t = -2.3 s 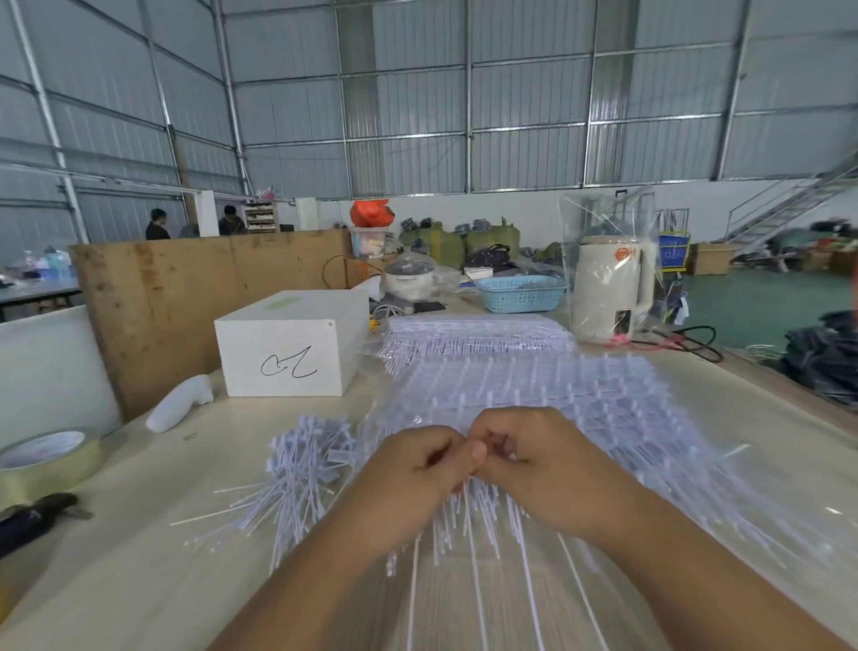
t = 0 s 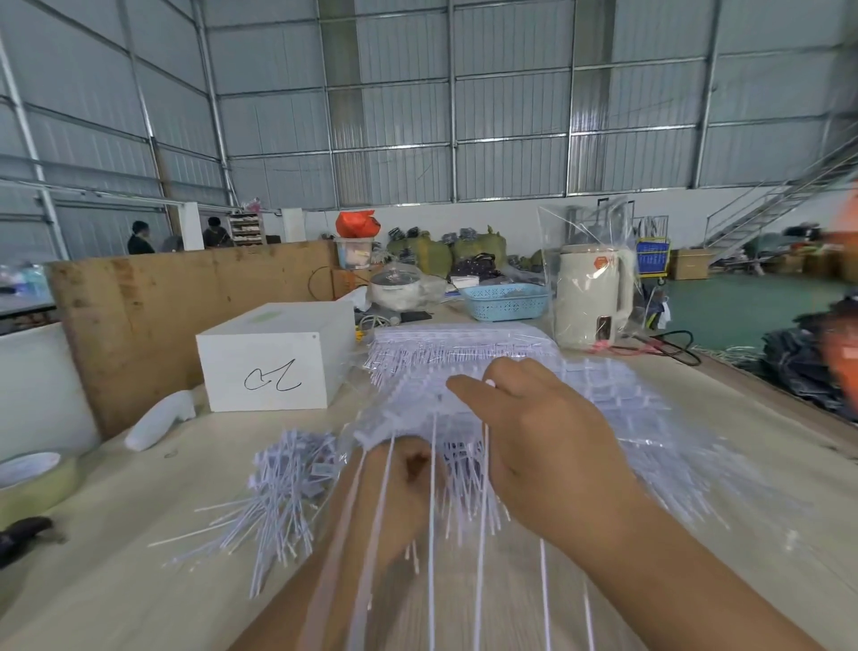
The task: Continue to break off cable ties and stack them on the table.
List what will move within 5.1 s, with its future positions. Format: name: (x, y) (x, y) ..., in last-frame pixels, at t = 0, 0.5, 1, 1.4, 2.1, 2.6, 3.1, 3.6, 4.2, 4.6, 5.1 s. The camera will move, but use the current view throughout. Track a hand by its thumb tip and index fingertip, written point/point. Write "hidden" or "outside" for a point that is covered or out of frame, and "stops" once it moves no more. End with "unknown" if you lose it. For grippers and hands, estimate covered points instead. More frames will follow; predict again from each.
strip of joined white cable ties: (449, 427) (452, 421) (443, 427) (453, 374) (449, 396) (477, 417) (454, 435) (484, 433) (470, 408) (472, 398) (481, 443)
bunch of loose white cable ties: hidden hidden hidden hidden hidden hidden hidden hidden hidden (406, 494) (428, 442)
right hand: (519, 433)/(466, 400) (526, 455)/(463, 403) (471, 404)/(515, 459) (498, 353)/(534, 403) (478, 392)/(500, 395) (510, 370)/(543, 402) (455, 415)/(444, 396) (456, 433)/(474, 458) (459, 401)/(466, 435) (471, 397)/(480, 428) (446, 447)/(460, 432)

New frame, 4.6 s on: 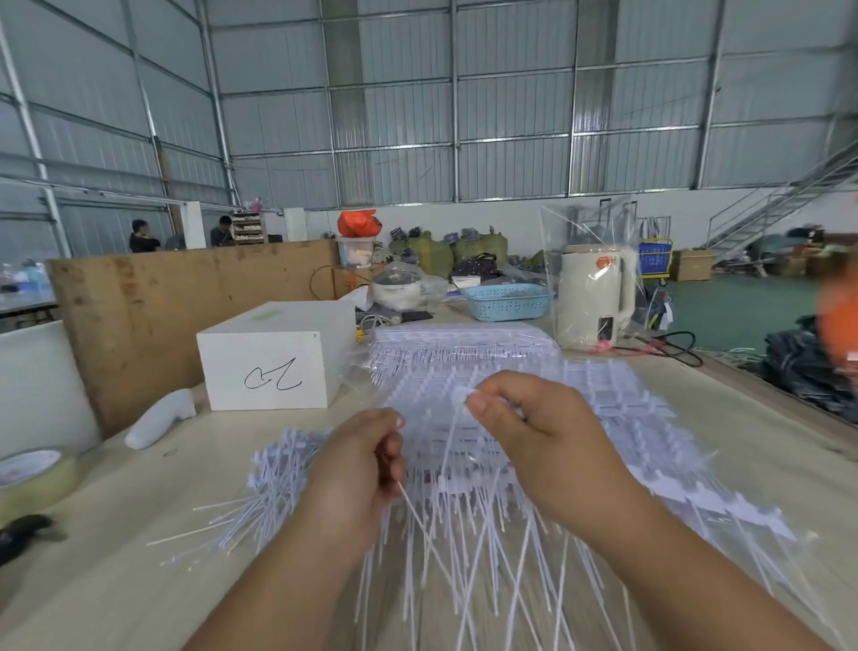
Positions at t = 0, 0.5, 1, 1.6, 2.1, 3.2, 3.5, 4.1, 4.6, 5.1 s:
strip of joined white cable ties: (472, 397) (481, 443) (483, 442) (487, 433) (470, 426) (517, 371) (466, 441) (476, 434) (492, 435) (476, 428)
bunch of loose white cable ties: (405, 494) (428, 441) (425, 442) (409, 426) (404, 421) (351, 428) (411, 420) (406, 421) (407, 431) (399, 424)
left hand: (396, 422)/(401, 425) (470, 424)/(470, 446) (455, 418)/(458, 460) (444, 420)/(451, 430) (431, 411)/(439, 423) (347, 390)/(353, 395) (431, 422)/(448, 423) (440, 403)/(450, 423) (456, 439)/(457, 436) (436, 412)/(445, 424)
right hand: (471, 396)/(480, 428) (445, 446)/(460, 432) (451, 441)/(487, 447) (460, 434)/(494, 457) (451, 421)/(475, 443) (505, 361)/(526, 409) (438, 448)/(451, 436) (449, 444)/(476, 447) (470, 442)/(476, 464) (451, 431)/(472, 454)

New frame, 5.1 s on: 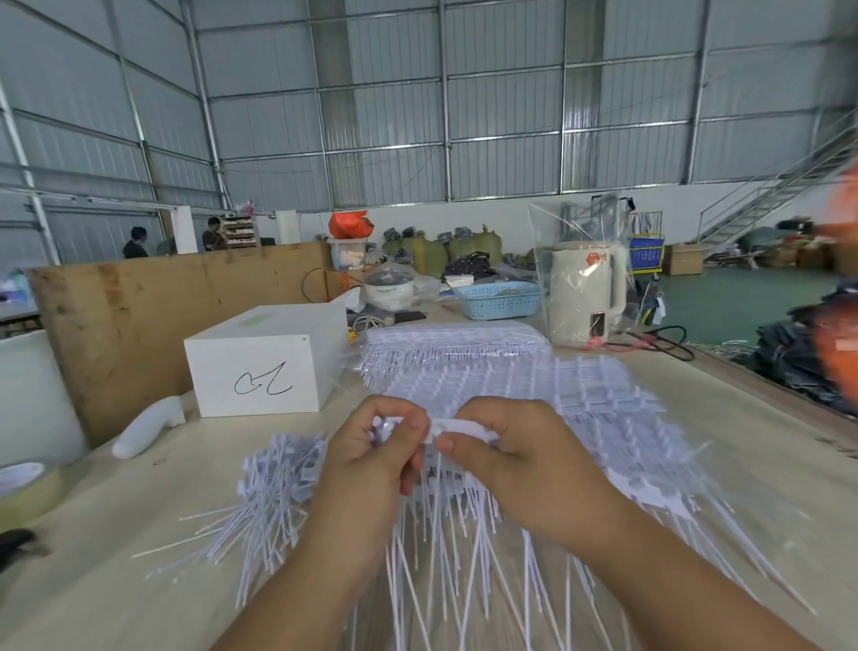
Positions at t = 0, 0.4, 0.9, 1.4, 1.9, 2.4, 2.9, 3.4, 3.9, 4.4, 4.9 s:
strip of joined white cable ties: (463, 430) (448, 415) (500, 390) (451, 445) (457, 436) (442, 450) (455, 448) (464, 442) (497, 391) (460, 452) (463, 457)
bunch of loose white cable ties: (383, 428) (371, 423) (339, 409) (393, 421) (402, 426) (398, 450) (398, 438) (393, 432) (381, 479) (404, 491) (402, 447)
left hand: (422, 415)/(430, 427) (404, 400)/(406, 406) (346, 391)/(344, 393) (426, 420)/(435, 419) (426, 429)/(437, 394) (443, 494)/(448, 460) (444, 440)/(437, 443) (437, 433)/(434, 440) (401, 412)/(398, 416) (462, 438)/(454, 444) (452, 444)/(444, 455)
right hand: (437, 434)/(458, 456) (423, 415)/(431, 438) (480, 379)/(498, 422) (410, 459)/(431, 436) (423, 451)/(451, 426) (415, 472)/(419, 416) (436, 457)/(425, 423) (429, 449)/(454, 468) (484, 388)/(511, 422) (424, 459)/(422, 429) (416, 473)/(464, 481)

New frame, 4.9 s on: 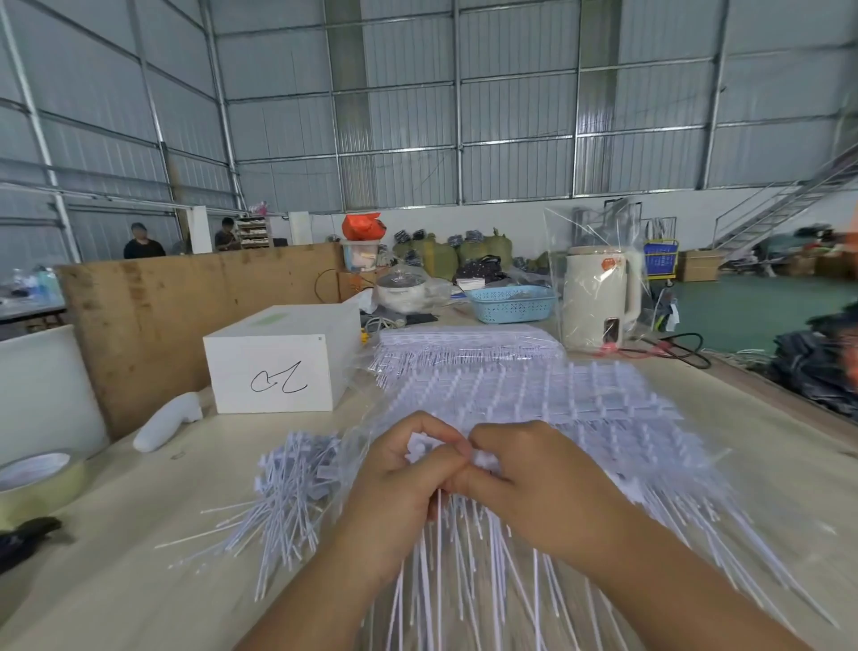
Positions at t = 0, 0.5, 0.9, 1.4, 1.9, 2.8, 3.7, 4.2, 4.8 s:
strip of joined white cable ties: (483, 459) (484, 449) (482, 434) (476, 421) (520, 394) (479, 457) (491, 454) (522, 385) (493, 451)
bunch of loose white cable ties: (422, 447) (418, 438) (412, 430) (420, 464) (371, 480) (423, 475) (422, 434) (373, 415) (427, 440)
left hand: (472, 446)/(464, 456) (461, 434)/(456, 445) (452, 425)/(457, 427) (444, 410)/(427, 429) (376, 414)/(367, 418) (454, 434)/(461, 448) (472, 438)/(460, 437) (415, 405)/(405, 407) (483, 439)/(473, 440)
right hand: (436, 473)/(482, 483) (449, 457)/(482, 471) (458, 441)/(509, 468) (459, 418)/(465, 451) (505, 386)/(531, 443) (449, 470)/(503, 491) (461, 457)/(482, 476) (504, 381)/(520, 434) (476, 465)/(454, 393)

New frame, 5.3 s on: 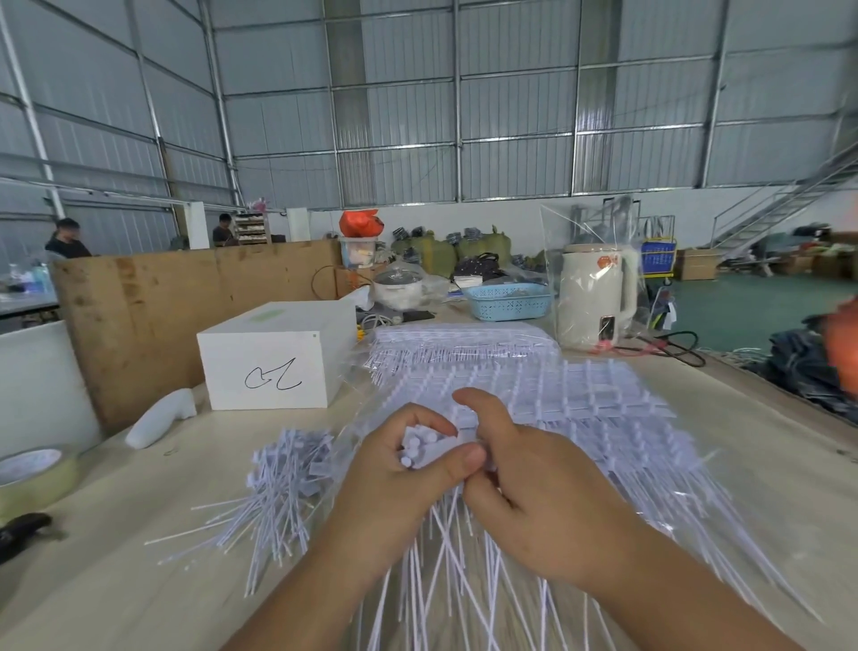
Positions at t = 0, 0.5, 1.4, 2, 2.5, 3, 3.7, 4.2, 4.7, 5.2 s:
strip of joined white cable ties: (483, 456) (479, 475) (497, 454) (475, 442) (476, 416) (476, 461) (492, 465) (480, 456) (470, 441) (523, 383)
bunch of loose white cable ties: (422, 446) (428, 449) (416, 444) (397, 432) (386, 426) (410, 437) (437, 447) (418, 433) (405, 420) (362, 401)
left hand: (486, 455)/(458, 444) (487, 465)/(471, 446) (475, 447)/(458, 446) (443, 430)/(432, 432) (420, 417)/(415, 421) (459, 429)/(447, 440) (489, 470)/(473, 456) (451, 451)/(446, 443) (445, 432)/(429, 427) (395, 404)/(377, 405)
right hand: (465, 467)/(443, 381) (446, 470)/(431, 392) (461, 459)/(504, 477) (450, 442)/(473, 468) (458, 404)/(471, 444) (440, 466)/(440, 423) (452, 472)/(461, 457) (445, 466)/(471, 482) (433, 444)/(451, 470) (502, 369)/(559, 408)

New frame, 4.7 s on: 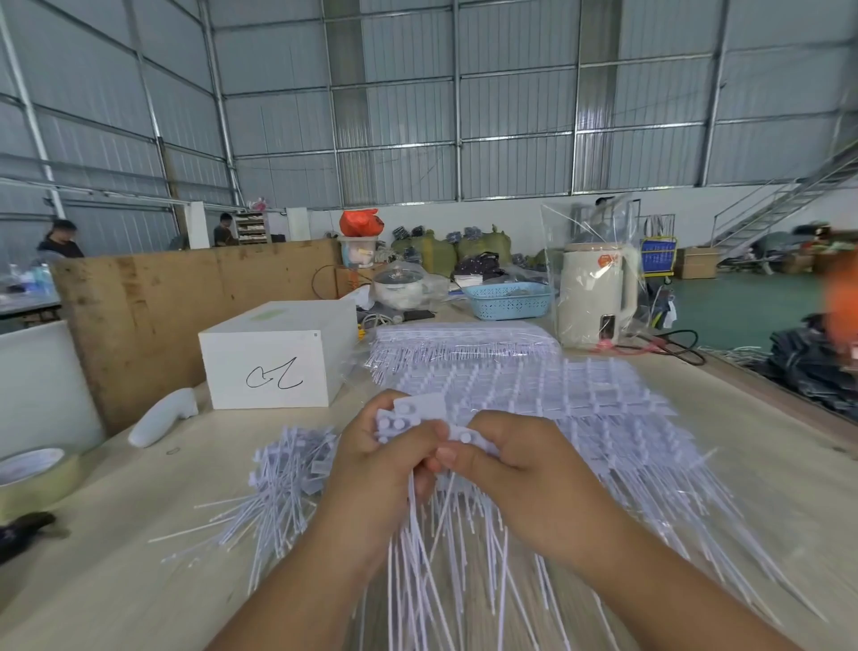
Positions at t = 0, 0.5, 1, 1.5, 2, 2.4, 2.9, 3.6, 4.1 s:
strip of joined white cable ties: (472, 439) (525, 381) (479, 456) (495, 463) (474, 453) (484, 462) (469, 430) (446, 427) (440, 431)
bunch of loose white cable ties: (408, 417) (364, 399) (437, 430) (451, 440) (412, 424) (423, 429) (410, 413) (394, 406) (392, 417)
left hand: (447, 430)/(432, 425) (397, 402)/(380, 404) (488, 450)/(478, 416) (495, 481)/(491, 428) (442, 450)/(440, 411) (460, 454)/(451, 427) (456, 420)/(438, 409) (434, 399)/(415, 393) (432, 403)/(414, 411)
right hand: (435, 441)/(453, 467) (504, 367)/(561, 406) (436, 476)/(441, 414) (451, 470)/(451, 403) (458, 460)/(451, 467) (450, 470)/(445, 483) (446, 429)/(454, 450) (433, 424)/(433, 447) (439, 428)/(439, 440)

